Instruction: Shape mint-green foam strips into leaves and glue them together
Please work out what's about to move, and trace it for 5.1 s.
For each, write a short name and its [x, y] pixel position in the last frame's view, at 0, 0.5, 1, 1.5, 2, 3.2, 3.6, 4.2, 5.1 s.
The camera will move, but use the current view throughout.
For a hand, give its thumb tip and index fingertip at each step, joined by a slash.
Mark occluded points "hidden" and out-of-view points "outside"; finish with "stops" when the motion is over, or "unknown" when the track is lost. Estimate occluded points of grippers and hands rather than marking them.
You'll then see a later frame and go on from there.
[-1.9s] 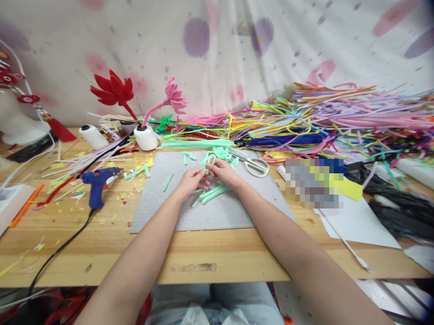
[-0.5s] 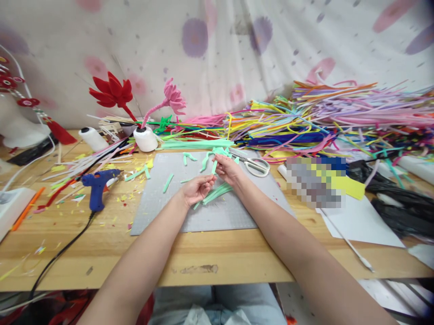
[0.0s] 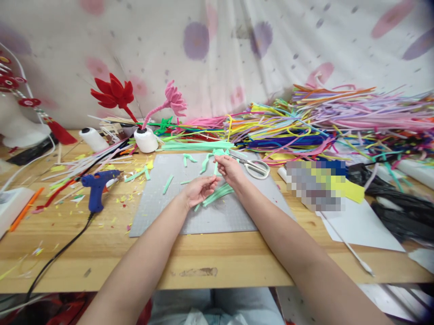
mint-green pipe cleaner piece: [216, 169] [198, 163] [187, 160] [173, 170] stops
mint-green pipe cleaner piece: [186, 182] [186, 182] [186, 182] hidden hidden [206, 173] [210, 171] [214, 173] [191, 181]
left hand: [213, 176]/[218, 178] [176, 167]/[177, 167] [180, 164]/[179, 164] [199, 169]/[200, 169] [190, 166]/[191, 164] [209, 175]/[210, 178] [211, 181]/[212, 182] [215, 183]/[217, 183] [202, 183]/[199, 182]
right hand: [215, 155]/[219, 162] [207, 167]/[207, 173] [212, 167]/[210, 171] [212, 171]/[209, 172] [214, 167]/[211, 167] [205, 172]/[207, 174] unknown

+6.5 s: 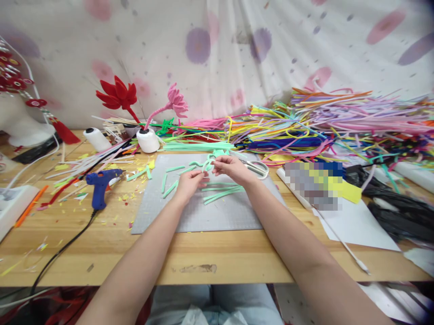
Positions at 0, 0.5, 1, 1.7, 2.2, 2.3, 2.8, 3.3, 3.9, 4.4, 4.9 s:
mint-green pipe cleaner piece: [209, 167] [209, 169] [213, 171] [213, 172] [189, 169] stops
mint-green pipe cleaner piece: [216, 184] [216, 184] [216, 184] [216, 184] [216, 184] [216, 184] [212, 176] [208, 169] [206, 170] stops
left hand: [206, 173]/[208, 173] [210, 177]/[211, 178] [215, 184]/[217, 184] [216, 182]/[217, 183] [191, 172]/[188, 167] [196, 172]/[193, 165] [197, 169]/[198, 168] [210, 174]/[212, 174] [210, 178]/[213, 179] [209, 175]/[210, 180] [206, 177]/[208, 181]
right hand: [214, 163]/[214, 165] [211, 163]/[213, 165] [214, 164]/[209, 166] [213, 161]/[213, 163] [217, 185]/[216, 184] [216, 181]/[215, 182] [217, 171]/[217, 172] [209, 165]/[213, 166] [206, 168]/[209, 170] [210, 167]/[212, 168] [206, 168]/[209, 170]

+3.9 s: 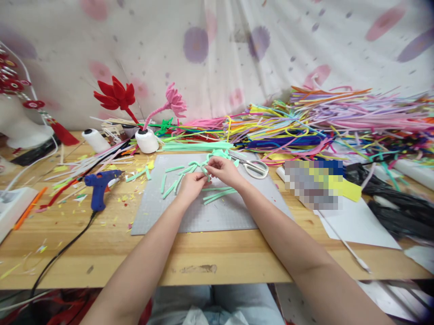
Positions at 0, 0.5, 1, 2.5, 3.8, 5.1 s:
mint-green pipe cleaner piece: [205, 171] [207, 172] [205, 172] [213, 169] [213, 179] [213, 179]
short mint-green pipe cleaner piece: [148, 173] [148, 173] [148, 173] [148, 173] hidden [154, 163]
left hand: [209, 178]/[213, 179] [208, 175]/[210, 180] [205, 177]/[207, 181] [214, 180]/[215, 182] [155, 167]/[156, 166] [156, 163]/[153, 162]
right hand: [206, 168]/[208, 170] [209, 167]/[211, 168] [205, 168]/[208, 170] [214, 160]/[212, 166] [217, 163]/[218, 167] [218, 164]/[219, 167]

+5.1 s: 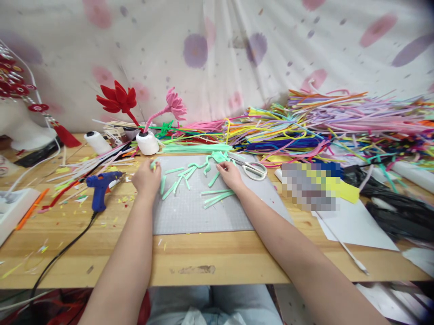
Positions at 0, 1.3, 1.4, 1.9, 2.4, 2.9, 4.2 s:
short mint-green pipe cleaner piece: [154, 164] [165, 180] [165, 180] [165, 180] hidden hidden hidden
left hand: [156, 164]/[153, 163] [148, 171]/[142, 167] [148, 174]/[143, 172] [144, 166]/[134, 159] [185, 172]/[184, 164] [167, 168]/[172, 168] [182, 166]/[184, 169]
right hand: [217, 165]/[218, 169] [216, 167]/[216, 169] [216, 167]/[216, 169] [216, 167]/[216, 169] [217, 168]/[212, 162] [192, 170]/[189, 168] [201, 172]/[198, 170]

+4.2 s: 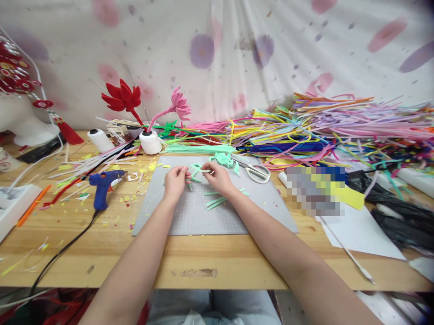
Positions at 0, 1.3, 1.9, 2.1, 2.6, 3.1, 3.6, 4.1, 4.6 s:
bent mint-green pipe cleaner piece: [198, 169] [198, 169] [206, 168] [206, 169] [204, 169] [205, 169] [205, 170] [206, 173] [206, 175]
left hand: [185, 167]/[187, 169] [191, 179]/[193, 176] [197, 170]/[194, 168] [199, 173]/[194, 169] [199, 178]/[198, 173] [197, 177]/[197, 172] [196, 178]/[194, 172] [201, 180]/[200, 173] [202, 178]/[203, 177]

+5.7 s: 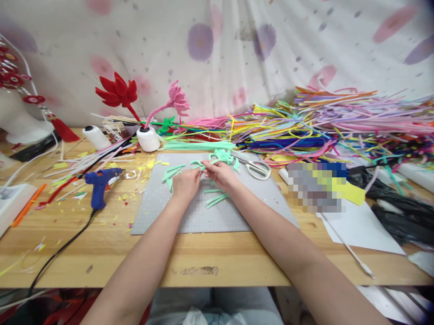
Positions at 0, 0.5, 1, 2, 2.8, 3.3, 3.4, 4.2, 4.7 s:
mint-green pipe cleaner piece: hidden hidden hidden [194, 184] [188, 184] [189, 184] [188, 182] [176, 179] [176, 181]
bent mint-green pipe cleaner piece: [203, 169] [204, 170] [207, 167] [202, 169] [202, 160] [199, 158] [197, 157] [183, 155] [185, 151]
left hand: [200, 173]/[201, 174] [202, 173]/[202, 177] [203, 166]/[205, 168] [202, 171]/[204, 171] [196, 171]/[197, 171] [198, 172]/[199, 171] [199, 170]/[198, 170] [185, 165]/[185, 164] [186, 167]/[184, 167]
right hand: [205, 163]/[204, 163] [205, 161]/[207, 165] [211, 158]/[215, 158] [205, 161]/[208, 164] [198, 168]/[199, 168] [199, 166]/[203, 169] [199, 165]/[202, 168] [194, 165]/[189, 156] [188, 163]/[190, 163]

